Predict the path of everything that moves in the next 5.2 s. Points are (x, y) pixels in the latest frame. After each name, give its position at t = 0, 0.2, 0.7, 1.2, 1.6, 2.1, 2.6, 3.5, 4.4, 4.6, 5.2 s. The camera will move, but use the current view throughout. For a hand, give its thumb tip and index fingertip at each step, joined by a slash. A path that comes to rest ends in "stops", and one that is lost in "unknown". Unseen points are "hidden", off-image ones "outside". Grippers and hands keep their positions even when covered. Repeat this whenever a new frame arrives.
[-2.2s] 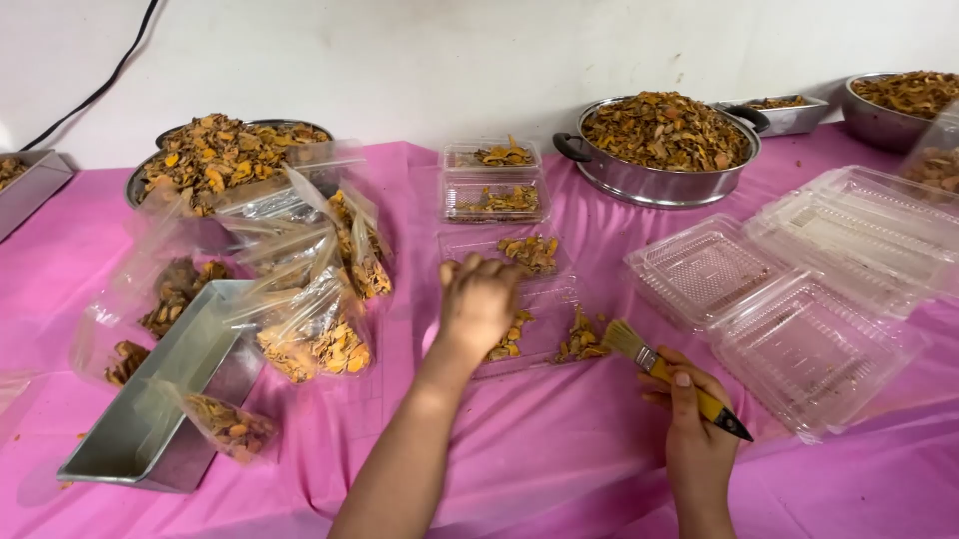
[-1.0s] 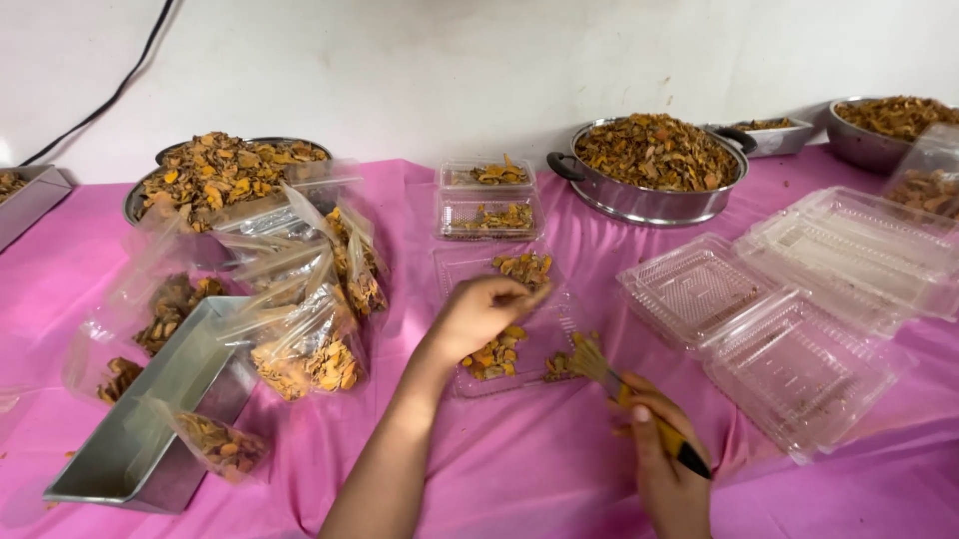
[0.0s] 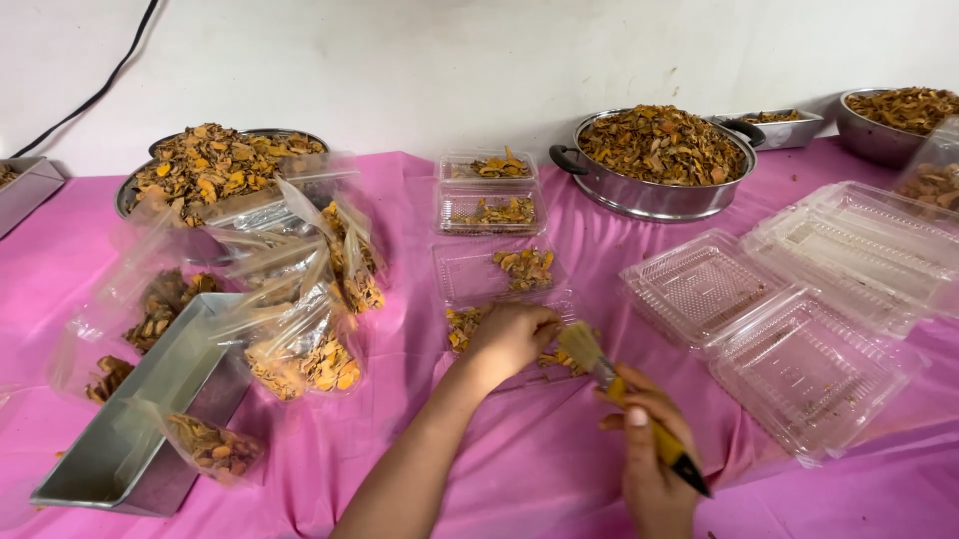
yellow-handled paintbrush: (631, 403) (645, 395) (667, 399) (664, 403) (635, 390) (671, 397) (673, 403) (667, 399) (680, 394) (684, 395) (617, 386)
dried turmeric slice: hidden hidden hidden (559, 350) (559, 307) hidden hidden hidden hidden hidden hidden
dried turmeric slice: hidden hidden hidden hidden hidden hidden hidden hidden (589, 361) (589, 357) (564, 301)
left hand: (555, 328)/(552, 334) (545, 313)/(553, 309) (490, 319)/(529, 294) (541, 355)/(547, 362) (555, 311)/(557, 304) (506, 330)/(507, 325) (573, 351)/(563, 362) (488, 313)/(500, 315) (594, 365)/(587, 366) (578, 359)/(577, 372) (555, 306)/(565, 313)
right hand: (636, 415)/(622, 400) (651, 400)/(641, 388) (681, 399)/(663, 395) (674, 405)/(660, 396) (638, 398)/(623, 385) (682, 397)/(670, 391) (681, 406)/(668, 395) (675, 400)/(662, 390) (693, 394)/(681, 390) (696, 395)/(686, 391) (613, 395)/(597, 387)

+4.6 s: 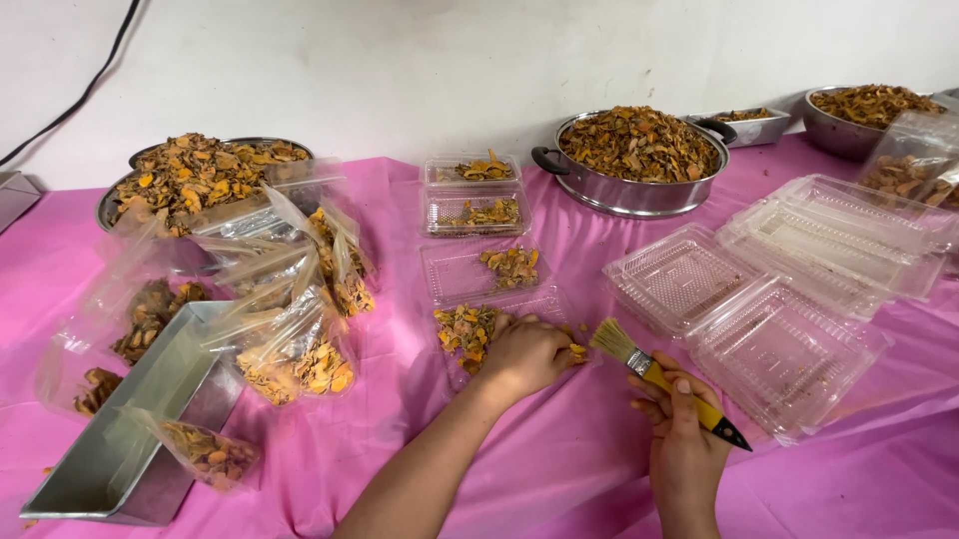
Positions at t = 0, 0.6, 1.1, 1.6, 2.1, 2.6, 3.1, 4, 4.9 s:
yellow-handled paintbrush: (668, 382) (604, 374) (646, 372) (663, 382) (666, 382) (615, 368) (633, 353) (694, 377) (657, 365)
dried turmeric slice: (577, 350) (551, 296) (485, 291) hidden hidden hidden hidden hidden hidden
dried turmeric slice: hidden hidden hidden hidden (562, 336) (546, 315) (545, 297) hidden hidden
left hand: (566, 352)/(566, 365) (542, 301)/(552, 308) (484, 295)/(475, 297) (574, 355)/(547, 343) (552, 337)/(551, 352) (545, 321)/(552, 321) (545, 301)/(554, 294) (607, 386)/(631, 378) (542, 290)/(549, 281)
right hand: (680, 381)/(670, 377) (600, 383)/(585, 376) (642, 376)/(632, 364) (670, 379)/(658, 374) (671, 383)/(660, 373) (613, 378)/(600, 370) (637, 364)/(621, 352) (707, 380)/(695, 378) (664, 363)/(647, 348)

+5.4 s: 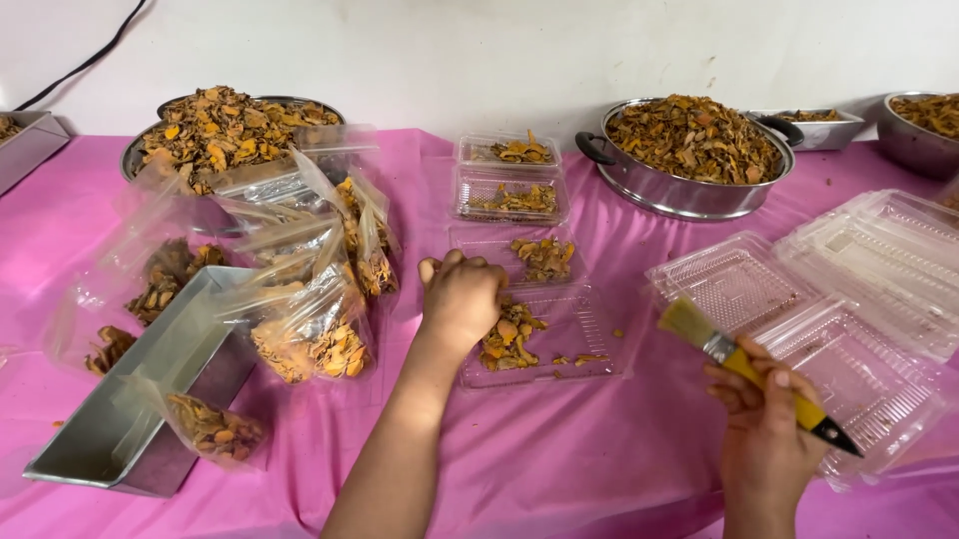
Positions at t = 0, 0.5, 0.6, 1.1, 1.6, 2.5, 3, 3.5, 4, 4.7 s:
yellow-handled paintbrush: (754, 373) (729, 387) (727, 388) (726, 388) (724, 389) (721, 390) (652, 353) (701, 363) (731, 391) (732, 398)
thin dried turmeric sliver: (589, 358) (589, 358) (589, 358) (589, 358) (584, 342) (576, 312) (569, 288) (563, 262) hidden hidden
left hand: (484, 296)/(497, 293) (534, 355)/(544, 351) (552, 359)/(557, 360) (581, 364)/(572, 364) (579, 359)/(574, 363) (572, 317)/(575, 310) (583, 298)/(593, 290) (557, 283)/(561, 269) (514, 306)/(545, 287) (628, 354)/(627, 332)
right hand: (771, 371)/(762, 373) (747, 388)/(735, 385) (745, 386)/(730, 383) (739, 386)/(726, 382) (736, 384)/(723, 383) (732, 385)/(718, 383) (658, 367)/(641, 355) (711, 361)/(686, 346) (748, 389)/(737, 388) (747, 398)/(738, 394)

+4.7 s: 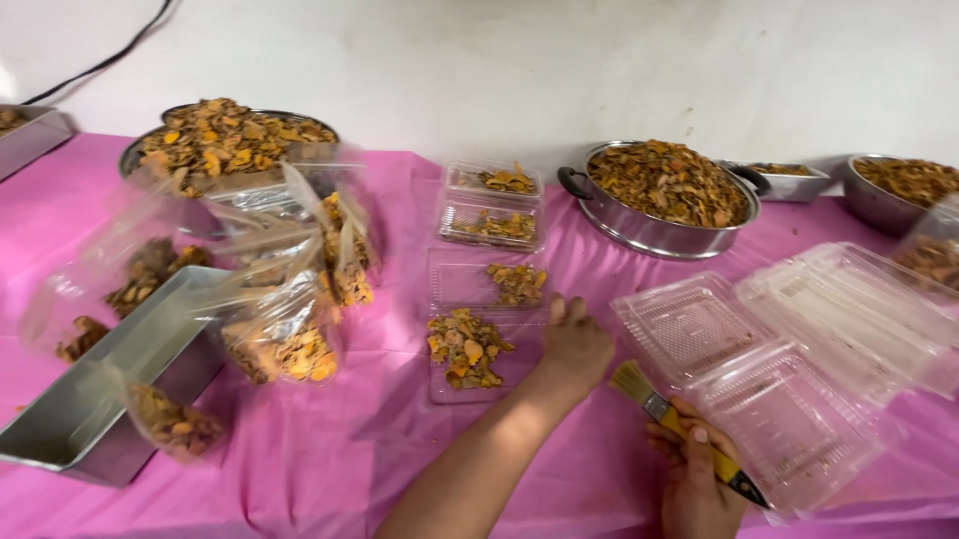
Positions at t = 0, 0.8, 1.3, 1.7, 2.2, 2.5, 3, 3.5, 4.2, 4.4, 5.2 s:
yellow-handled paintbrush: (682, 428) (682, 432) (679, 429) (676, 424) (675, 423) (675, 425) (681, 420) (679, 424) (676, 430) (603, 410) (643, 426)
left hand: (589, 379)/(590, 359) (536, 380)/(549, 374) (557, 394)/(550, 383) (553, 390)/(552, 391) (536, 349)/(525, 346) (473, 285)/(464, 284) (446, 284)/(447, 291) (444, 283)/(449, 285) (495, 305)/(499, 290) (525, 345)/(534, 317) (447, 282)/(462, 275)
right hand: (695, 429)/(687, 425) (690, 434)/(681, 427) (689, 424)/(681, 424) (685, 420)/(677, 417) (693, 420)/(680, 412) (695, 423)/(686, 415) (696, 419)/(682, 415) (695, 421)/(678, 422) (688, 428)/(675, 420) (606, 422)/(592, 412) (657, 425)/(648, 423)

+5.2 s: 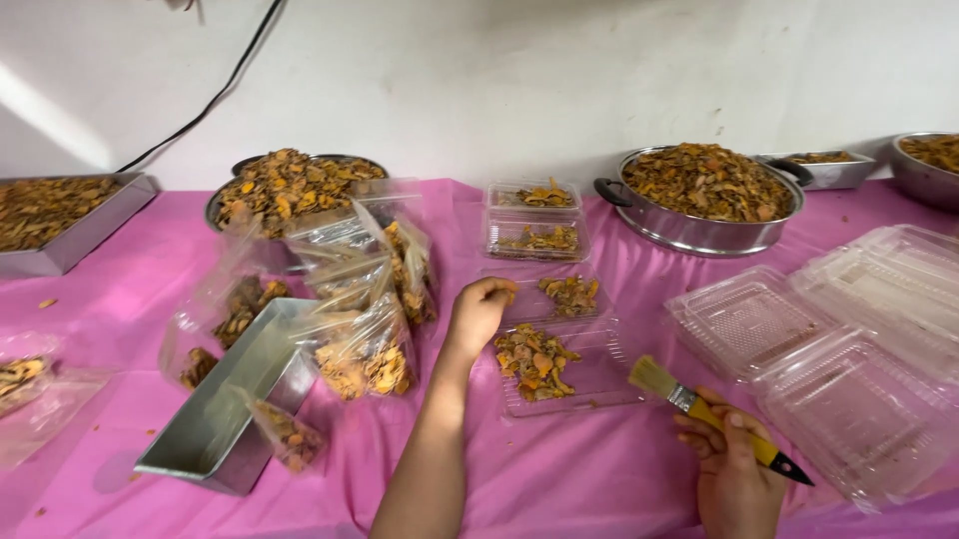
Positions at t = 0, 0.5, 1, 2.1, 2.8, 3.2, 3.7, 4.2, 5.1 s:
yellow-handled paintbrush: (713, 418) (709, 415) (709, 418) (614, 280) (595, 294) (609, 277) (593, 274) (606, 287) (592, 289)
left hand: (505, 295)/(518, 288) (510, 307)/(522, 297) (510, 293)/(517, 271) (492, 319)/(487, 313) (493, 317)/(488, 309) (494, 313)/(488, 304) (495, 315)/(488, 306) (498, 315)/(490, 311) (495, 310)/(489, 303)
right hand: (727, 416)/(718, 414) (722, 413)/(712, 409) (722, 416)/(710, 412) (608, 297)/(617, 280) (580, 317)/(583, 301) (599, 305)/(595, 290) (593, 307)/(584, 288) (588, 326)/(586, 301) (603, 309)/(605, 286)

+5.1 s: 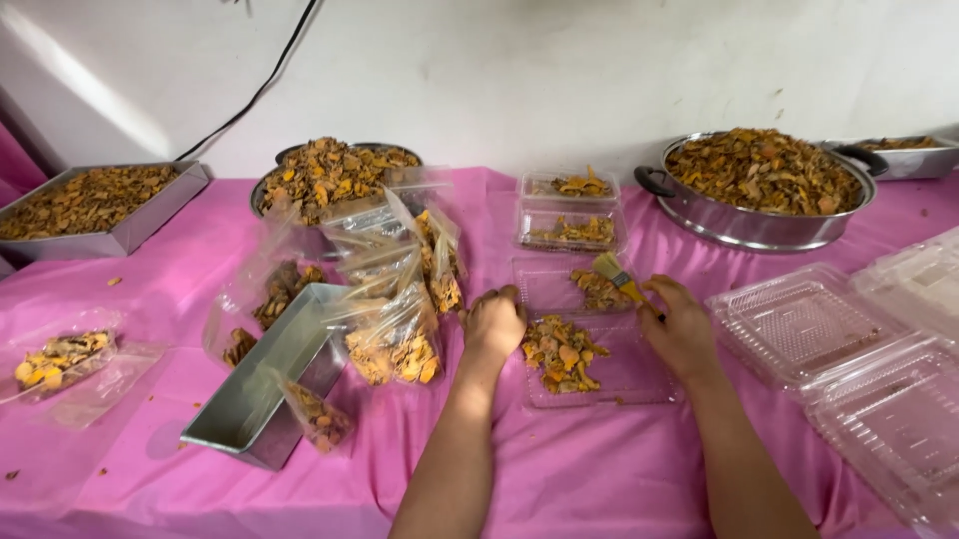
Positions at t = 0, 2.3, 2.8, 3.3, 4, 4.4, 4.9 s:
empty clear zip bag: (108, 383) (108, 383) (108, 383) (108, 383) (108, 383) (101, 398) (535, 281)
right hand: (639, 307)/(642, 283) (717, 415)/(712, 403) (724, 421)/(720, 406) (729, 420)/(730, 407) (736, 426)/(739, 412) (734, 427)/(734, 414) (728, 420)/(728, 397)

